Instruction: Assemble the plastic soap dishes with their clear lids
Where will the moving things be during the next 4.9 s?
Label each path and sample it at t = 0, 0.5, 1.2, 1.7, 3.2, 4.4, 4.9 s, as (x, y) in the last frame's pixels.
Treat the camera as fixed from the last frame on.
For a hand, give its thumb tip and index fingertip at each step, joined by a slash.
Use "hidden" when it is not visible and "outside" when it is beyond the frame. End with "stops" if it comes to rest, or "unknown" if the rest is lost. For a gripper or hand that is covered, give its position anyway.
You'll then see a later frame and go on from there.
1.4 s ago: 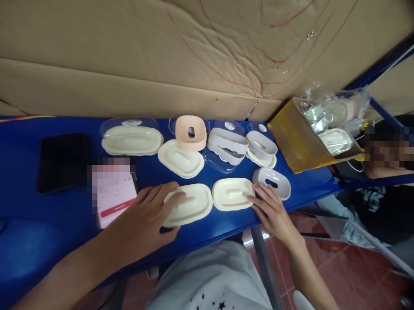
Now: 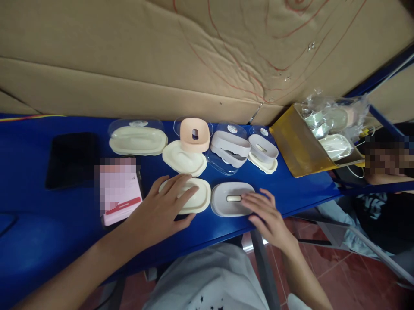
cream soap dish base: (234, 198) (234, 198) (234, 198) (219, 212) hidden hidden hidden
cream soap dish base: (188, 195) (176, 193) (176, 193) (176, 193) (176, 193) (195, 202) (198, 197)
lavender slotted soap tray: (233, 199) (235, 198) (222, 202) (218, 213) (220, 201) (251, 189) (251, 189)
lavender slotted soap tray: (230, 145) (230, 145) (230, 145) (230, 145) (230, 145) (215, 177) (197, 196)
clear lid with sticker: (224, 168) (224, 168) (228, 169) (236, 175) (225, 202) (273, 182) (273, 182)
left hand: (188, 206)/(198, 189) (209, 227)/(223, 210) (206, 224)/(213, 217) (203, 223)/(210, 221) (206, 216)/(211, 209) (191, 207)/(190, 180) (186, 210)/(196, 184)
right hand: (250, 214)/(240, 203) (256, 174)/(250, 164) (242, 183)/(240, 176) (247, 188)/(244, 171) (233, 225)/(229, 210) (228, 198)/(210, 188) (204, 218)/(192, 211)

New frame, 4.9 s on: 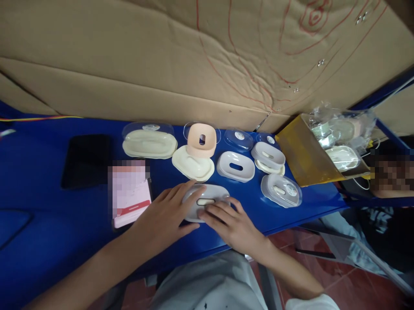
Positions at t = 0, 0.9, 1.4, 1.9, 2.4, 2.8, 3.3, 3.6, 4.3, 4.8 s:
cream soap dish base: (193, 164) (193, 164) (193, 164) (193, 164) (193, 164) (193, 164) (193, 164) (193, 163) (211, 208) (212, 207)
lavender slotted soap tray: (206, 202) (209, 203) (209, 204) (209, 202) (211, 201) (209, 203) (212, 203) (225, 202) (209, 169) (209, 169)
lavender slotted soap tray: (235, 167) (235, 167) (235, 167) (235, 167) (235, 167) (235, 167) (235, 167) (235, 167) (237, 159) (250, 200)
clear lid with sticker: (186, 132) (218, 139) (217, 148) (216, 170) (212, 196) (209, 201) (213, 201) (226, 200) (210, 167) (210, 167)
left hand: (193, 215)/(204, 189) (199, 219)/(206, 193) (200, 220)/(207, 192) (204, 218)/(205, 184) (204, 219)/(208, 179) (195, 218)/(205, 182) (204, 221)/(211, 189) (199, 211)/(204, 179) (205, 234)/(224, 231) (201, 219)/(211, 189)
right hand: (212, 224)/(200, 217) (217, 146)/(215, 149) (229, 143)/(226, 148) (235, 161)/(227, 147) (232, 193)/(231, 176) (216, 222)/(212, 196) (222, 218)/(218, 190) (227, 221)/(226, 194) (247, 171)/(240, 157) (261, 216)/(256, 209)

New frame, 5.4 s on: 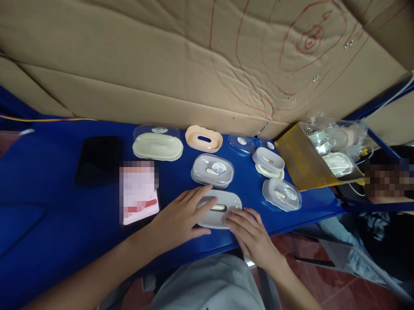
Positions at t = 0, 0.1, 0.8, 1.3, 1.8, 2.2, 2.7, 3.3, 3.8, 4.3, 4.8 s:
lavender slotted soap tray: (219, 209) (218, 209) (219, 209) (220, 208) (221, 209) (222, 210) (221, 209) (220, 209) (221, 209) (221, 210) (244, 205)
clear lid with sticker: (241, 144) (241, 144) (241, 144) (255, 147) (232, 196) (222, 204) (225, 204) (246, 195) (222, 207) (221, 207) (245, 203)
left hand: (207, 227)/(216, 201) (207, 226)/(216, 202) (210, 226)/(217, 201) (207, 225)/(216, 204) (210, 224)/(216, 208) (212, 227)/(222, 215) (211, 225)/(221, 219) (204, 227)/(217, 196) (210, 224)/(217, 197) (208, 223)/(214, 208) (209, 213)/(216, 193)
right hand: (234, 231)/(222, 224) (233, 235)/(222, 224) (241, 155)/(242, 137) (255, 159)/(259, 138) (231, 219)/(242, 191) (228, 227)/(237, 197) (228, 231)/(234, 199) (245, 220)/(255, 192) (228, 234)/(231, 204) (226, 234)/(226, 208) (246, 223)/(252, 205)

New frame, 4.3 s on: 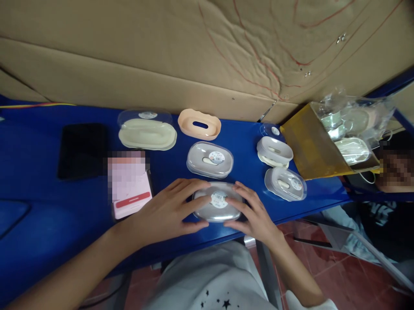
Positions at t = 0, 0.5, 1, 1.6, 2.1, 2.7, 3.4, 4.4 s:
cream soap dish base: (273, 160) (273, 160) (273, 160) (273, 160) (271, 162) (271, 216) (217, 207) (217, 207)
lavender slotted soap tray: (285, 184) (285, 184) (285, 184) (254, 187) (250, 182) (261, 165) (264, 163) (264, 163)
lavender slotted soap tray: (210, 160) (209, 161) (202, 168) (221, 160) (224, 148) stops
lavender slotted soap tray: (217, 203) (244, 196) (240, 156) (237, 128) stops
lavender slotted soap tray: (275, 150) (275, 150) (275, 150) (275, 150) (276, 152) (278, 203) (206, 178) (211, 176)
clear lid with sticker: (287, 183) (287, 183) (287, 183) (256, 185) (253, 180) (263, 164) (265, 161) (265, 161)
clear lid with sticker: (211, 158) (211, 159) (202, 165) (222, 157) (225, 145) stops
clear lid with sticker: (218, 201) (245, 194) (241, 153) (238, 125) stops
left hand: (205, 216)/(211, 201) (206, 206)/(213, 185) (195, 188)/(204, 176) (211, 196)/(222, 176) (230, 201)/(246, 189) (244, 193)/(258, 171) (201, 205)/(210, 185) (201, 213)/(208, 182)
right hand: (225, 225)/(225, 200) (246, 214)/(253, 195) (246, 174)/(247, 156) (254, 204)/(256, 186) (276, 168)/(278, 156) (276, 223)/(278, 211) (216, 186)/(206, 169) (229, 182)/(221, 166)

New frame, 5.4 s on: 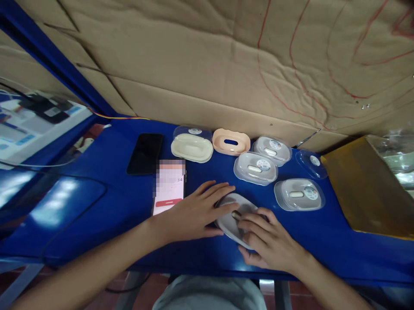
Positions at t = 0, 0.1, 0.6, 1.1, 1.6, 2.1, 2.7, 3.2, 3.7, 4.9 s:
cream soap dish base: (237, 216) (237, 214) (229, 208) (232, 203) hidden hidden hidden hidden hidden hidden
lavender slotted soap tray: (238, 217) (238, 217) (229, 209) (232, 205) (229, 193) (230, 189) (229, 190) (229, 192) (230, 197) (232, 200)
clear lid with sticker: (192, 132) (192, 132) (192, 132) (193, 134) (229, 189) (229, 187) (229, 187) (229, 189) (231, 194) (233, 197)
left hand: (219, 227)/(237, 207) (220, 225)/(234, 210) (204, 165)/(206, 144) (196, 155)/(194, 130) (223, 207)/(232, 177) (226, 208)/(231, 178) (226, 207)/(234, 180) (221, 209)/(233, 181) (225, 215)/(239, 186) (198, 164)/(207, 150)
right hand: (241, 242)/(241, 239) (236, 243)/(237, 235) (237, 237)/(232, 222) (241, 225)/(234, 216) (245, 208)/(239, 196) (245, 209)/(239, 193) (243, 209)/(238, 196) (247, 208)/(233, 200) (240, 217)/(231, 199) (239, 224)/(234, 201)

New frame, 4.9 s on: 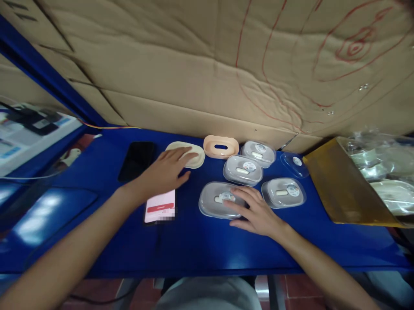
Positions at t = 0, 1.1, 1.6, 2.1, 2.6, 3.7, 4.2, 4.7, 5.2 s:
cream soap dish base: (186, 155) (186, 155) (186, 155) (192, 149) (200, 214) (223, 227) (227, 230) stops
lavender slotted soap tray: (221, 201) (217, 193) (211, 180) stops
peach slotted soap tray: (221, 146) (213, 165) (227, 206) (229, 193) (240, 193) (224, 227) (226, 230) stops
clear lid with sticker: (223, 198) (218, 189) (211, 177) stops
left hand: (189, 169)/(198, 155) (198, 159)/(190, 163) (213, 187)/(211, 186) (187, 162)/(193, 145) (191, 235)/(185, 192) (217, 246)/(216, 215) (217, 245)/(222, 220) (213, 247)/(218, 220) (213, 248)/(215, 216)
right hand: (229, 224)/(224, 202) (242, 202)/(230, 189) (237, 218)/(231, 203) (237, 208)/(234, 192) (248, 214)/(243, 192) (234, 249)/(225, 222) (234, 248)/(227, 235) (295, 163)/(294, 156) (288, 167)/(296, 158)

